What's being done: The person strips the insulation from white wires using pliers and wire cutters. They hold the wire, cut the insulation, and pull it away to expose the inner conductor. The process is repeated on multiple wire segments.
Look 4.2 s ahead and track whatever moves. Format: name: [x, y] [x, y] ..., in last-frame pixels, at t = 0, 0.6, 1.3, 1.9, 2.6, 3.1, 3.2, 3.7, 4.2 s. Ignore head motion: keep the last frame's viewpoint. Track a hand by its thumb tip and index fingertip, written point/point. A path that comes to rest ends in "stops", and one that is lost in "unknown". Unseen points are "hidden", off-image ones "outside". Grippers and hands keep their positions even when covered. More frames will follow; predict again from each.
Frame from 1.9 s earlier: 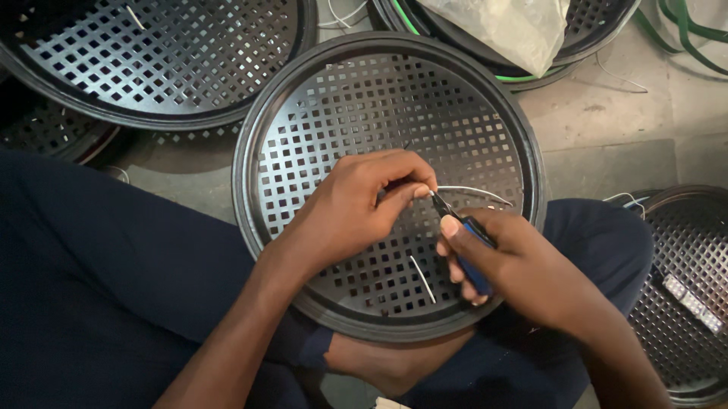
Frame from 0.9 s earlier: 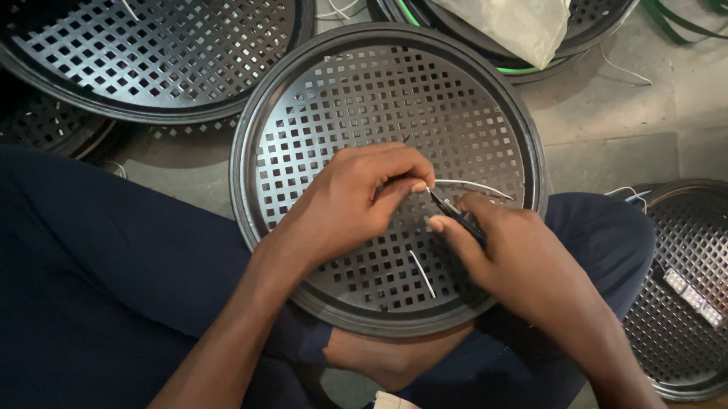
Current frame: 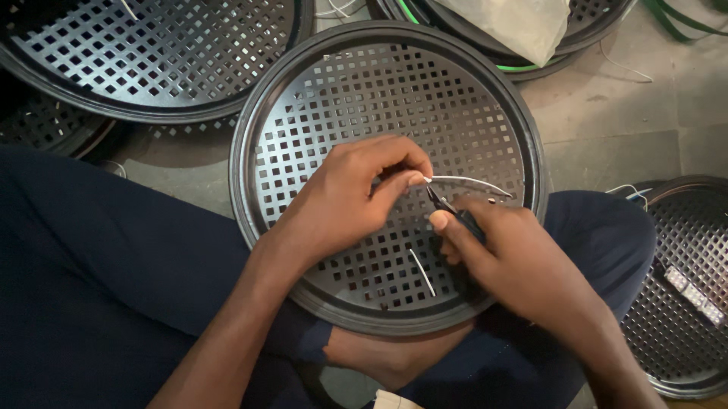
blue-handled pliers: [455, 216] [472, 197] [446, 190] [434, 207] [444, 195] [441, 195] [444, 189] [479, 208] [492, 176]
long white wire: [432, 178] [432, 178] [400, 191] [379, 225] [389, 226] [391, 224] [388, 224] [402, 254] [406, 240]
left hand: [419, 180]/[424, 173] [419, 182]/[422, 170] [400, 197]/[397, 182] [377, 242]/[372, 237] [379, 243]/[377, 236] [387, 238]/[379, 236] [385, 236]/[378, 234] [398, 261]/[390, 267] [400, 245]/[397, 248]
right hand: [434, 219]/[444, 230] [447, 207]/[454, 200] [412, 198]/[404, 194] [402, 223]/[388, 205] [399, 215]/[400, 209] [400, 211]/[397, 209] [414, 198]/[411, 198] [452, 200]/[448, 192] [465, 169]/[456, 168]

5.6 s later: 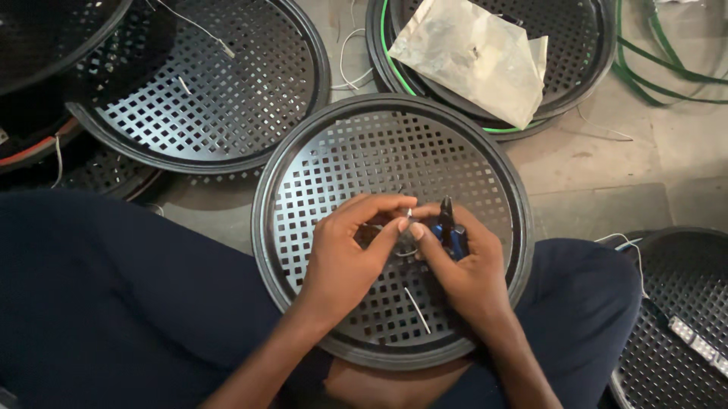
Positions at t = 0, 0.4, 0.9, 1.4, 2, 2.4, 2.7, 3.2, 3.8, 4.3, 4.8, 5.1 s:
blue-handled pliers: [448, 229] [457, 219] [455, 222] [449, 217] [448, 215] [448, 215] [448, 216] [450, 214] [449, 214] [447, 217] stops
long white wire: [408, 223] [390, 227] [390, 234] [401, 236] stops
left hand: [402, 223]/[408, 203] [387, 209]/[389, 198] [388, 214]/[393, 194] [400, 229]/[405, 222] [403, 234]/[403, 227] [402, 234]/[406, 225] [402, 235]/[406, 226] [403, 234]/[408, 224] [403, 234]/[408, 226] [402, 235]/[406, 229] stops
right hand: [416, 231]/[416, 216] [448, 228]/[440, 206] [443, 228]/[424, 221] [424, 220]/[413, 221] [416, 225]/[411, 226] [419, 223]/[409, 223] [417, 224]/[409, 226] [420, 222]/[410, 222] [420, 221]/[410, 224] [417, 223]/[407, 225] stops

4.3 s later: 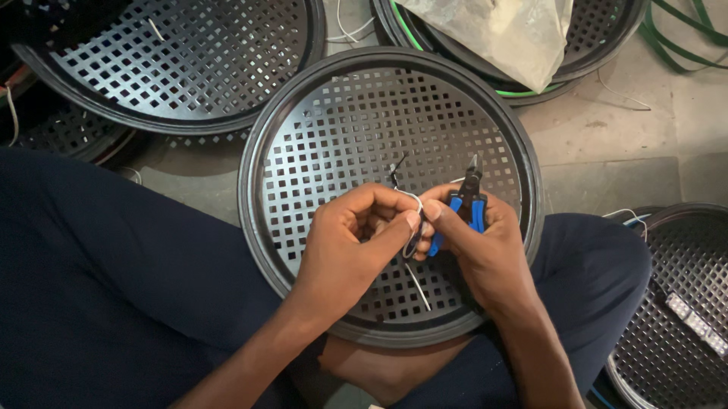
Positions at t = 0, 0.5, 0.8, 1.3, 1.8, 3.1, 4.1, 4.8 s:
blue-handled pliers: [468, 202] [467, 203] [466, 206] [484, 201] [565, 183] hidden [723, 87] [723, 87]
teal-handled wire cutters: hidden hidden hidden hidden hidden [438, 42] [655, 35] [617, 131]
long white wire: [417, 224] [416, 224] [416, 224] [413, 223] [429, 247] [423, 261] [405, 271] [399, 258]
left hand: [415, 221]/[419, 214] [414, 221]/[418, 213] [413, 220]/[415, 214] [410, 213]/[409, 214] [417, 224]/[416, 227] [417, 237]/[412, 245] [395, 232]/[393, 232] [390, 210]/[386, 210]
right hand: [431, 207]/[419, 209] [426, 207]/[418, 208] [428, 209]/[420, 208] [437, 205]/[426, 192] [575, 170]/[538, 154] [668, 90]/[676, 81] [624, 40]/[630, 35] [597, 127]/[582, 141]

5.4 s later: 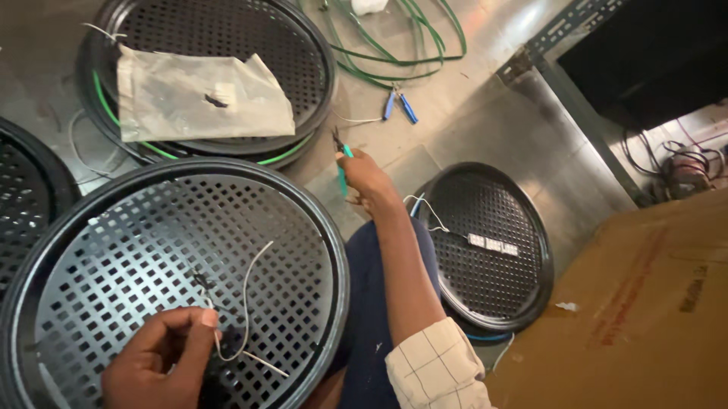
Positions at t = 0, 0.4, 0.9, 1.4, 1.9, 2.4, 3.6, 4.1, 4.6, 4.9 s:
teal-handled wire cutters: [342, 159] [356, 128] [336, 121] [252, 142] [301, 128] [285, 133] [136, 303] [164, 313] [176, 355] [173, 353]
long white wire: [239, 352] [243, 338] [236, 339] [231, 336] [230, 344] [212, 323] [173, 285] [169, 265] [203, 294] [200, 285]
left hand: [209, 318]/[208, 315] [220, 312]/[221, 312] [216, 318]/[218, 325] [201, 317]/[205, 320] [205, 321]/[207, 328] [185, 315]/[190, 311] [164, 290]/[172, 285] [186, 308]/[182, 273] [203, 309]/[229, 317] [205, 312]/[224, 300]
right hand: [339, 158]/[337, 162] [377, 117]/[354, 118] [378, 95]/[334, 108] [300, 146]/[262, 113] [343, 106]/[310, 106] [332, 108]/[294, 105] [192, 281]/[187, 263] [217, 294]/[212, 272] [235, 330]/[220, 302] [236, 336]/[215, 304]

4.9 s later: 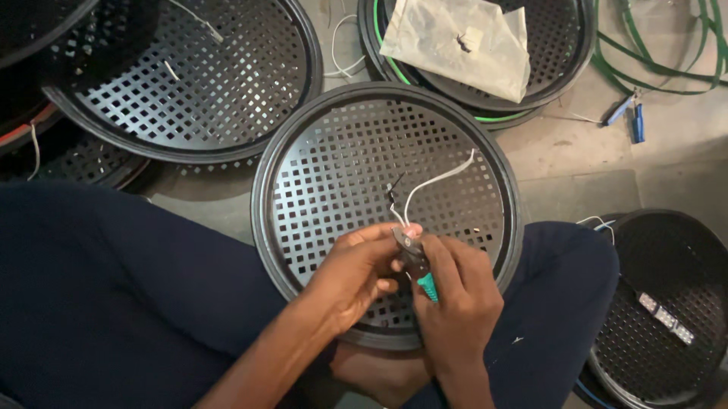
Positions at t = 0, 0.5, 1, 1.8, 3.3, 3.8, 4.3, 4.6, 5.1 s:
teal-handled wire cutters: [419, 268] [452, 252] [446, 246] [433, 257] stops
long white wire: [406, 214] [396, 206] [408, 212] [394, 218] [381, 200] [380, 201] [382, 197] [382, 196] [387, 193]
left hand: [403, 238]/[418, 236] [404, 223]/[406, 228] [403, 229]/[420, 226] [404, 239]/[411, 248] [388, 209]/[400, 219] [386, 213]/[398, 220] [388, 206]/[397, 217] [386, 207]/[398, 216] [387, 206]/[403, 216]
right hand: [420, 272]/[427, 239] [430, 252]/[431, 247] [424, 247]/[415, 250] [414, 256]/[422, 250] [418, 265]/[427, 253] [417, 264]/[426, 250] [422, 267]/[429, 250] [411, 265]/[421, 254] [412, 262]/[416, 249]

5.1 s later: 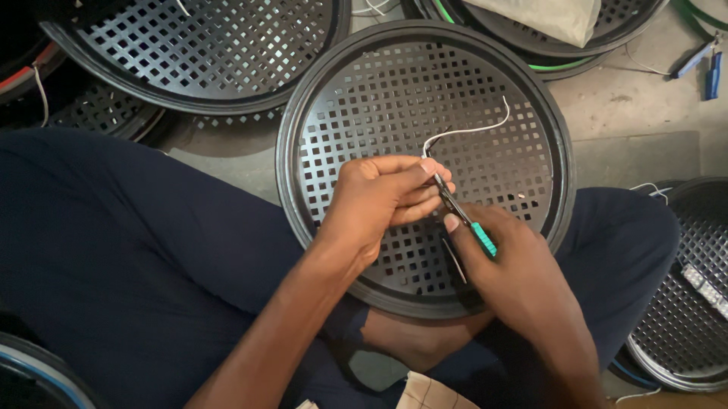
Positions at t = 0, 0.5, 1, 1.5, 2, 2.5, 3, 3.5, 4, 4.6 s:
teal-handled wire cutters: [470, 223] [467, 221] [466, 222] [465, 225] [467, 224] [469, 224] [464, 225] [464, 223] [465, 225] [484, 201]
right hand: [452, 226]/[454, 212] [449, 222]/[457, 215] [449, 226]/[453, 215] [446, 227]/[452, 214] [445, 228]/[449, 212] [445, 228]/[449, 214] [444, 225]/[451, 219] [442, 224]/[448, 218] [440, 227]/[447, 217] [457, 203]/[463, 179]

